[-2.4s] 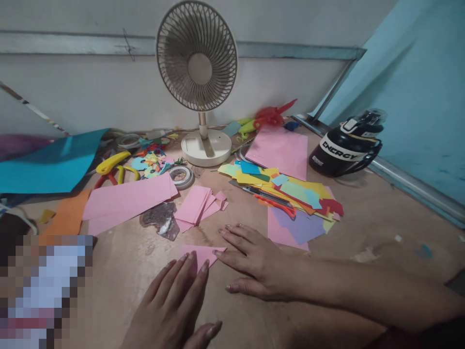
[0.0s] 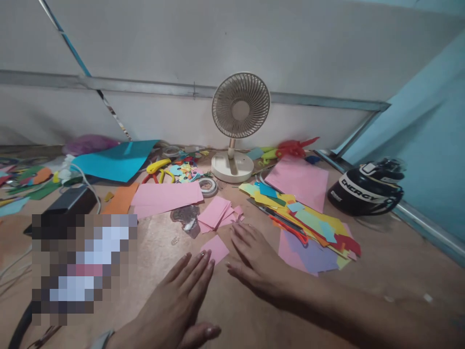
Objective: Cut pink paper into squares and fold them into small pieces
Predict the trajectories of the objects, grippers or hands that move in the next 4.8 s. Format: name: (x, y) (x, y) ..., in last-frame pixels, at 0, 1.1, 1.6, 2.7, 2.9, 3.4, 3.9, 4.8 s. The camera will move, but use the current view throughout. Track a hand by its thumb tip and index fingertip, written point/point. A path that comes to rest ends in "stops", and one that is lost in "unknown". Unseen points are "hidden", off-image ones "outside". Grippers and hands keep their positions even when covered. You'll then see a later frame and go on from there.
small folded pink paper: (214, 251) (216, 255) (220, 254) (218, 259) stops
left hand: (215, 333)/(221, 266) (212, 342)/(222, 266) (212, 340)/(225, 268) (211, 327)/(219, 263) (211, 327)/(218, 265) (214, 322)/(215, 273) (215, 319)/(214, 274) (218, 323)/(220, 267)
right hand: (229, 269)/(226, 238) (220, 280)/(213, 245) (226, 252)/(221, 235) (229, 253)/(223, 252) (230, 257)/(224, 259) (230, 266)/(223, 265) (230, 269)/(221, 268) (231, 270)/(223, 268)

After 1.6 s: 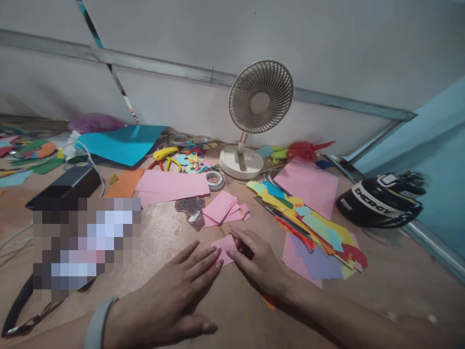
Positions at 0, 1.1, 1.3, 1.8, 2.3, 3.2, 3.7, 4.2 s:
left hand: (212, 335)/(230, 265) (211, 322)/(222, 259) (211, 322)/(221, 260) (215, 317)/(217, 268) (216, 315)/(216, 269) (218, 319)/(223, 262) stops
right hand: (231, 249)/(226, 231) (234, 250)/(228, 248) (235, 254)/(228, 255) (234, 263)/(226, 261) (234, 266)/(224, 264) (234, 267)/(226, 264) (242, 257)/(229, 252) (237, 297)/(224, 251)

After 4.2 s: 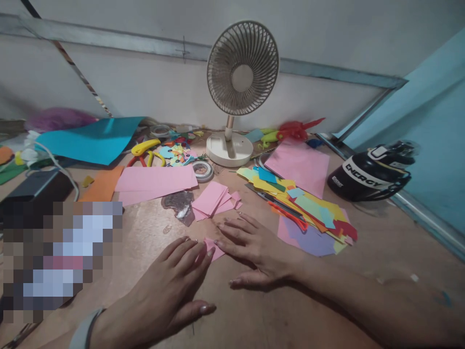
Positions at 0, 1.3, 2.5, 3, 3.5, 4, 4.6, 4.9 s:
left hand: (214, 311)/(218, 255) (215, 309)/(217, 255) (213, 307)/(217, 257) (209, 291)/(217, 258) (205, 286)/(217, 266) (208, 291)/(217, 251) (212, 270)/(214, 259) (213, 267)/(214, 250)
right hand: (233, 288)/(217, 244) (230, 288)/(213, 244) (249, 268)/(242, 258) (221, 252)/(230, 250) (222, 253)/(229, 254) (223, 236)/(230, 240) (224, 240)/(226, 242) (224, 238)/(228, 245)

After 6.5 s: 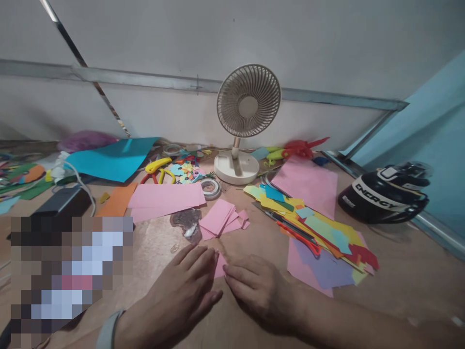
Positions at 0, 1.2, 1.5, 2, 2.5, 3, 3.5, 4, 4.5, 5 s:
small folded pink paper: (219, 266) (220, 264) (221, 265) (221, 267) (221, 265) (222, 268) (224, 278) (227, 258) (228, 262) (228, 257)
left hand: (222, 291)/(219, 272) (230, 316)/(230, 275) (227, 325)/(228, 278) (231, 324)/(225, 282) (230, 326)/(220, 290) (229, 327)/(223, 285) (225, 325)/(227, 277) (221, 314)/(230, 275) (219, 319)/(234, 277) (224, 333)/(237, 274)
right hand: (235, 285)/(227, 288) (234, 286)/(231, 286) (233, 292)/(236, 290) (226, 286)/(219, 264) (222, 283)/(216, 259) (244, 303)/(235, 289) (235, 273)/(229, 271) (238, 282)/(229, 283) (241, 279)/(233, 284) (234, 265)/(236, 265)

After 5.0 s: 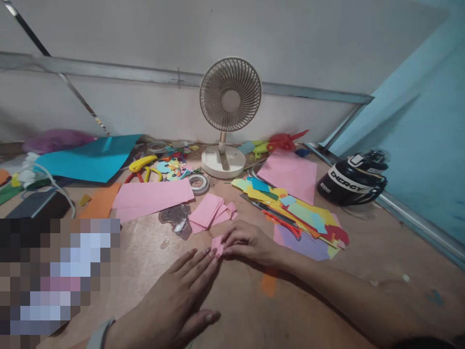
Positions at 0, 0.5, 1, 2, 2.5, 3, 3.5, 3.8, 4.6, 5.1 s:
left hand: (215, 315)/(226, 261) (217, 328)/(224, 261) (216, 318)/(224, 258) (215, 322)/(225, 263) (211, 302)/(217, 275) (219, 311)/(224, 258) (221, 310)/(222, 258) (220, 310)/(223, 260) (221, 308)/(225, 260) (223, 312)/(222, 260)
right hand: (223, 253)/(225, 253) (219, 242)/(226, 243) (219, 243)/(225, 244) (219, 241)/(226, 243) (218, 241)/(226, 244) (219, 241)/(226, 244) (221, 241)/(219, 225) (222, 243)/(215, 222) (219, 238)/(218, 213) (221, 239)/(216, 220)

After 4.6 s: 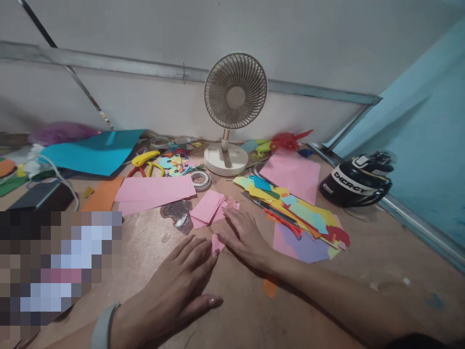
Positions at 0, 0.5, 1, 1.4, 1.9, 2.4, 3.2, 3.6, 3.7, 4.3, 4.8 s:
small folded pink paper: (217, 243) (218, 243) (212, 242) (214, 243) (218, 242) (214, 244) (206, 258) (210, 251) (210, 254) (215, 240) (215, 238)
left hand: (220, 303)/(225, 256) (222, 306)/(222, 255) (218, 310)/(218, 253) (215, 302)/(220, 253) (210, 281)/(215, 248) (208, 268)/(212, 249) (205, 250)/(201, 253) (206, 262)/(203, 261) (206, 263)/(205, 251) (205, 249)/(219, 242) (213, 270)/(218, 241)
right hand: (220, 235)/(220, 210) (221, 236)/(217, 216) (219, 240)/(212, 228) (222, 236)/(213, 231) (221, 244)/(224, 235) (222, 246)/(226, 241) (211, 269)/(213, 260) (217, 258)/(217, 262) (218, 259)/(215, 257) (222, 244)/(215, 247) (219, 243)/(218, 243)

